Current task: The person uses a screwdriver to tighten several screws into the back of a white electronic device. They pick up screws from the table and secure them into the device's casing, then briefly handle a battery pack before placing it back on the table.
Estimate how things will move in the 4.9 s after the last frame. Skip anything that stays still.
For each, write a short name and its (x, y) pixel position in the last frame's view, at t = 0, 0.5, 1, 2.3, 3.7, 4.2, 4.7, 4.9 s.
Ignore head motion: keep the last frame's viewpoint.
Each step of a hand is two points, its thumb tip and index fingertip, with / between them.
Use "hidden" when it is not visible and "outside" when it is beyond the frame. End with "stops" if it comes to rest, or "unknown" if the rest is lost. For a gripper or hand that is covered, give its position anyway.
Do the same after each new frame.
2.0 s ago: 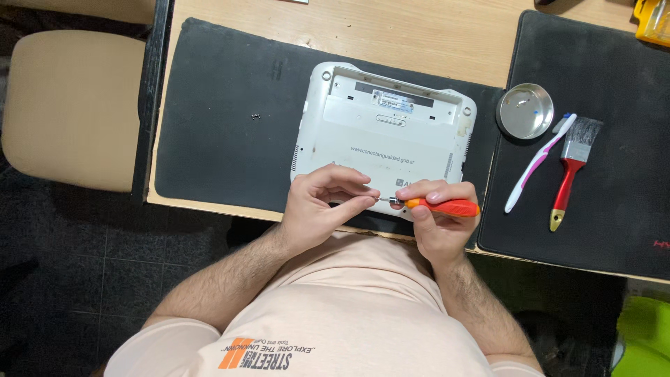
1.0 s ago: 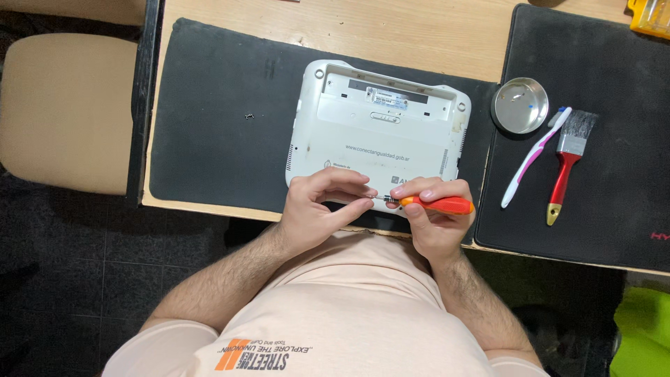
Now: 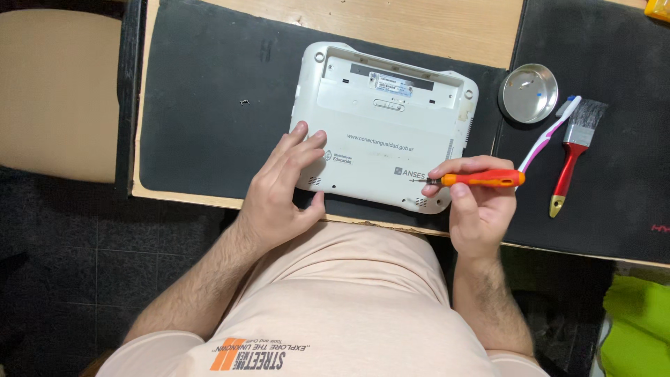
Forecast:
orange and red screwdriver: (473, 179) (375, 175) (364, 184) (358, 202) (352, 205) (347, 207) stops
tiny screw: (411, 181) (344, 190) (338, 195) hidden hidden hidden hidden hidden
left hand: (321, 189)/(326, 151) (340, 197)/(336, 162) (343, 197)/(336, 169) (370, 213)/(364, 192) (357, 205)/(346, 204) (360, 210)/(349, 200) (353, 206)/(346, 201) (353, 202)/(335, 209)
right hand: (458, 182)/(467, 168) (351, 182)/(363, 171) (345, 187)/(351, 180) (335, 200)/(357, 195) (336, 210)/(341, 202) (331, 218)/(341, 206) (329, 218)/(346, 201) (340, 205)/(332, 206)

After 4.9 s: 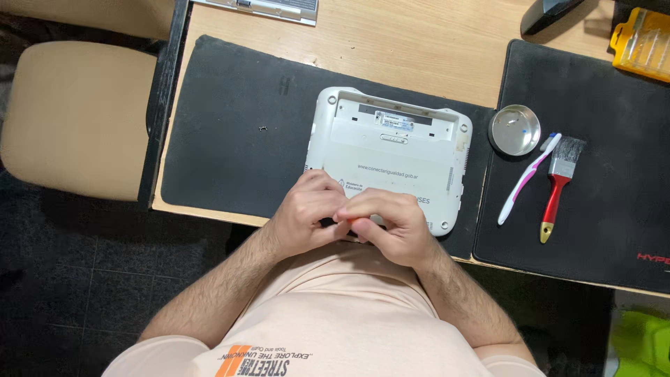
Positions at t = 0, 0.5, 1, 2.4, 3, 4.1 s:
orange and red screwdriver: (354, 221) (355, 223) (352, 223) (354, 218) (357, 220) (400, 198)
left hand: (359, 217)/(342, 224) (362, 223)/(353, 221) (363, 228)/(352, 219) (359, 220)/(349, 218) (361, 220)/(353, 219) (291, 161)/(292, 165)
right hand: (349, 217)/(342, 218) (343, 230)/(348, 218) (339, 232)/(350, 217) (336, 228)/(344, 209) (343, 231)/(341, 205) (415, 206)/(396, 192)

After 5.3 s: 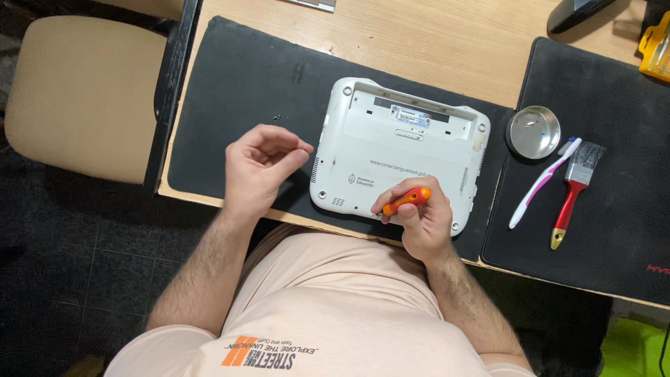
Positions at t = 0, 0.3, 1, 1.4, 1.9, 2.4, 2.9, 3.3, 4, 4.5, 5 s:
orange and red screwdriver: (405, 201) (406, 200) (414, 195) (407, 199) (405, 199) (407, 199) (406, 199) (406, 198) (359, 197) (350, 200) (352, 198)
tiny screw: (311, 152) (326, 164) (365, 194) (364, 195) (363, 194) (363, 194) (364, 194) (362, 193) (329, 208) stops
left hand: (308, 155)/(298, 138) (328, 169)/(323, 152) (364, 192)/(357, 192) (365, 193)/(359, 191) (367, 193)/(359, 191) (371, 199)/(361, 187) (363, 189)/(361, 193) (349, 200)/(342, 175) (344, 223)/(329, 189) stops
right hand: (404, 206)/(394, 195) (408, 205)/(397, 193) (405, 199)/(414, 185) (395, 203)/(405, 190) (389, 203)/(403, 188) (394, 201)/(407, 188) (390, 203)/(404, 189) (393, 201)/(405, 188) (340, 205)/(353, 191) (332, 205)/(343, 193) (336, 203)/(344, 191)

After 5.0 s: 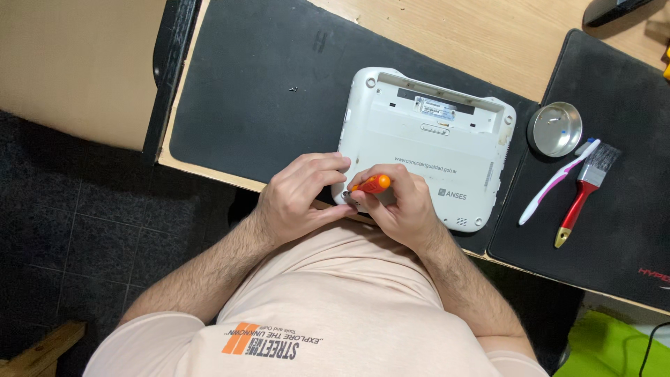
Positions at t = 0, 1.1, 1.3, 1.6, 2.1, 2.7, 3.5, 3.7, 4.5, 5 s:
orange and red screwdriver: (371, 185) (367, 193) (368, 189) (366, 191) (364, 195) (363, 195) (363, 196) (362, 195) (361, 194) (357, 190)
left hand: (360, 206)/(346, 180) (360, 207)/(347, 180) (361, 206)/(346, 180) (360, 206)/(346, 181) (378, 228)/(367, 182) (351, 204)/(337, 183) (325, 174)/(352, 167) (326, 173)/(350, 169) (324, 175)/(349, 174) (326, 176)/(349, 175)
right hand: (353, 189)/(363, 177) (349, 197)/(358, 185) (351, 193)/(361, 183) (349, 195)/(359, 184) (343, 201)/(360, 188) (361, 203)/(343, 204) (350, 202)/(353, 187) (353, 200)/(353, 186) (360, 200)/(353, 186) (381, 190)/(355, 195)

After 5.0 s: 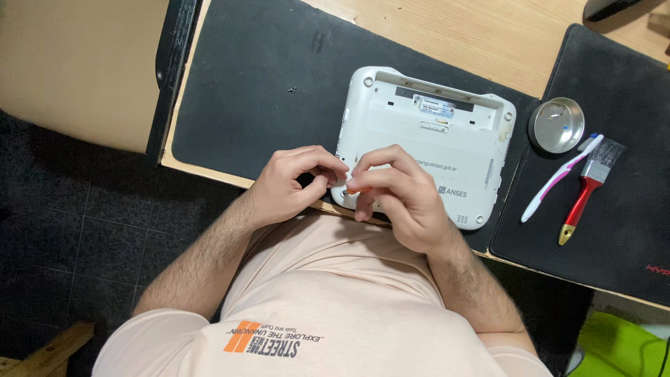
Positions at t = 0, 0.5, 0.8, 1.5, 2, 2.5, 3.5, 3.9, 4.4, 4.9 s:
orange and red screwdriver: (353, 186) (355, 189) (356, 193) (356, 197) (355, 202) stops
left hand: (324, 173)/(347, 173) (324, 172)/(344, 174) (325, 172)/(349, 170) (361, 201)/(356, 197) (360, 205)/(353, 202) (364, 212)/(352, 206) (363, 210)/(353, 206) (365, 215)/(355, 203) (362, 205)/(356, 201) (364, 209)/(354, 205)
right hand: (377, 186)/(351, 191) (364, 189)/(336, 173) (358, 191)/(340, 191) (344, 208)/(337, 186) (348, 201)/(344, 193) (345, 209)/(352, 197) (340, 210)/(352, 200) (342, 209)/(351, 197) (339, 207)/(353, 195) (340, 209)/(350, 201)

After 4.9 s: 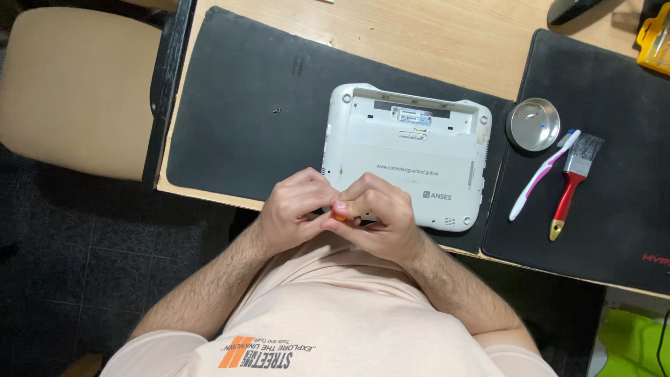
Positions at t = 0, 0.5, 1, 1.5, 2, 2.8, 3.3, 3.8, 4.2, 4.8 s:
orange and red screwdriver: (340, 214) (343, 212) (343, 212) (341, 210) (339, 213) (338, 213) (341, 215) (510, 173) (467, 219) (485, 156)
white netbook: (405, 157) (405, 157) (405, 157) (405, 157) (405, 157) (405, 157) (405, 157) (404, 160) (387, 185) (380, 185)
left hand: (349, 217)/(341, 214) (346, 215)/(340, 211) (348, 216)/(346, 208) (350, 212)/(344, 207) (348, 216)/(346, 209) (347, 214)/(342, 207) (352, 225)/(346, 206) (423, 220)/(422, 142) (398, 255)/(412, 166) (402, 247)/(407, 168)
right hand: (325, 219)/(334, 210) (328, 215)/(339, 207) (330, 216)/(339, 209) (332, 219)/(336, 207) (330, 220)/(329, 217) (331, 214)/(333, 212) (324, 217)/(321, 205) (536, 167)/(538, 151) (482, 211)/(492, 192) (478, 156)/(504, 139)

